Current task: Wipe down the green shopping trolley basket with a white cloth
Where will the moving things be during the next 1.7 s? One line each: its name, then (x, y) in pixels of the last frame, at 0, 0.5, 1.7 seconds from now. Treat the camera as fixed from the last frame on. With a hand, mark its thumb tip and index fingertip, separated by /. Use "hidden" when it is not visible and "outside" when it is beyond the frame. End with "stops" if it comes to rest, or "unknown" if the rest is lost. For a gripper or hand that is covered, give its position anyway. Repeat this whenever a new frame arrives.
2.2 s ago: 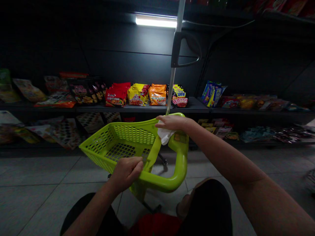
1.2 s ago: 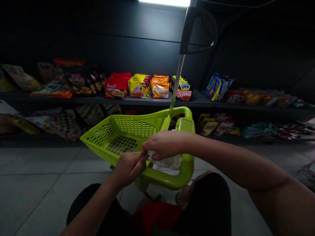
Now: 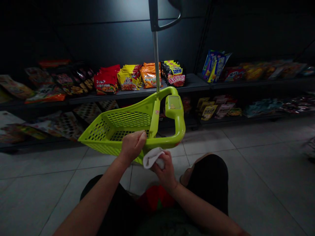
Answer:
white cloth: (154, 157) (151, 156) (179, 111)
left hand: (144, 133)/(142, 142) (142, 131)/(140, 140) (135, 148)/(133, 158)
right hand: (154, 163)/(156, 157) (149, 160)/(152, 154) (177, 111)/(175, 111)

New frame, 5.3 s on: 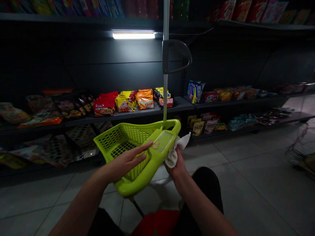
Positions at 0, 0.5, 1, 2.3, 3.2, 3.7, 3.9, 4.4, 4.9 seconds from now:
green shopping trolley: (138, 147) (132, 148) (132, 154) (138, 155) (136, 159) (132, 158) (131, 159) (133, 160) (134, 156)
white cloth: (176, 149) (177, 134) (172, 135) (167, 169) (172, 107) (171, 92) (169, 126) (169, 144) (163, 163)
left hand: (146, 156)/(152, 142) (132, 166)/(141, 150) (121, 168)/(130, 159) (109, 167)/(116, 157) (124, 169)/(125, 175) (120, 170)/(125, 171) (117, 170)/(124, 169) (121, 169)/(126, 165) (123, 167)/(128, 163)
right hand: (172, 139)/(168, 138) (179, 129)/(173, 129) (179, 139)/(180, 128) (168, 169)/(175, 165) (177, 102)/(178, 89) (178, 84)/(178, 71) (169, 120)/(169, 106) (171, 145)/(172, 132) (157, 186)/(171, 173)

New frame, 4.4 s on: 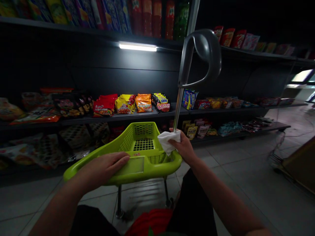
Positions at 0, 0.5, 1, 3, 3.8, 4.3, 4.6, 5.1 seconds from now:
green shopping trolley: (138, 152) (139, 150) (138, 151) (145, 150) (146, 146) (152, 139) (150, 134) (148, 132)
white cloth: (168, 140) (163, 154) (173, 153) (172, 144) (141, 156) (150, 145) (156, 138) (144, 150)
left hand: (129, 157)/(131, 158) (131, 156)/(132, 156) (128, 156)/(131, 157) (123, 158)/(128, 158) (119, 147)/(121, 155) unknown
right hand: (169, 140)/(170, 131) (158, 171)/(169, 163) (191, 152)/(181, 154) (172, 151)/(168, 146) (138, 161)/(146, 160) (147, 152)/(146, 141) (156, 144)/(151, 138) (138, 159)/(136, 159)

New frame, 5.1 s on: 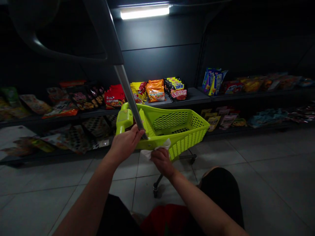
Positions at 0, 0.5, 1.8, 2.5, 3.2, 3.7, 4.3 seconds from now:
white cloth: (157, 149) (158, 144) (195, 129) (172, 138) (167, 130) (163, 130) (185, 128)
left hand: (142, 132)/(139, 130) (147, 131)/(147, 132) (145, 132)/(141, 138) (145, 132)/(142, 137) (148, 132)/(144, 137) stops
right hand: (150, 160)/(148, 160) (154, 156)/(149, 152) (190, 135)/(194, 131) (175, 140)/(175, 136) (160, 143)/(156, 134) (159, 143)/(154, 135) (178, 137)/(175, 133)

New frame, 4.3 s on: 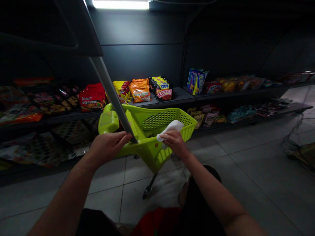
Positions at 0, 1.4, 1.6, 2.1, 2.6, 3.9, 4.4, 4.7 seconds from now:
white cloth: (171, 128) hidden (170, 138) (154, 157) (154, 159) (148, 175) (164, 163) (171, 157)

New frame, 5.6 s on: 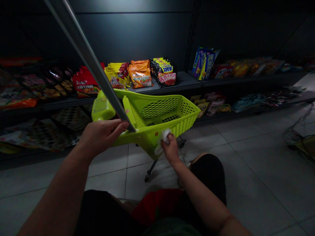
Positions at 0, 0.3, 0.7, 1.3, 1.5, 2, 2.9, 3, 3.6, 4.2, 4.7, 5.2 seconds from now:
green shopping trolley: (148, 119) (147, 119) (146, 118) (146, 119) (146, 119) (144, 121) (133, 124) (132, 124) (125, 128) (121, 127) stops
white cloth: (163, 140) (155, 140) (165, 129) (146, 131) (158, 126) (159, 126) (175, 120) (157, 126) (192, 120) (160, 135) (141, 143) (133, 154)
left hand: (127, 125)/(123, 130) (126, 125)/(122, 130) (123, 125)/(121, 131) (122, 125)/(121, 131) (122, 125)/(120, 131) (117, 127)/(116, 133) unknown
right hand: (164, 140)/(164, 136) (157, 139)/(157, 132) (164, 134)/(165, 128) (150, 135)/(145, 130) (158, 130)/(153, 125) (157, 130)/(153, 123) (171, 124)/(168, 120) (152, 131)/(149, 126) (194, 117)/(192, 113) (162, 133)/(164, 129) (144, 143)/(144, 138) (136, 152)/(136, 147)

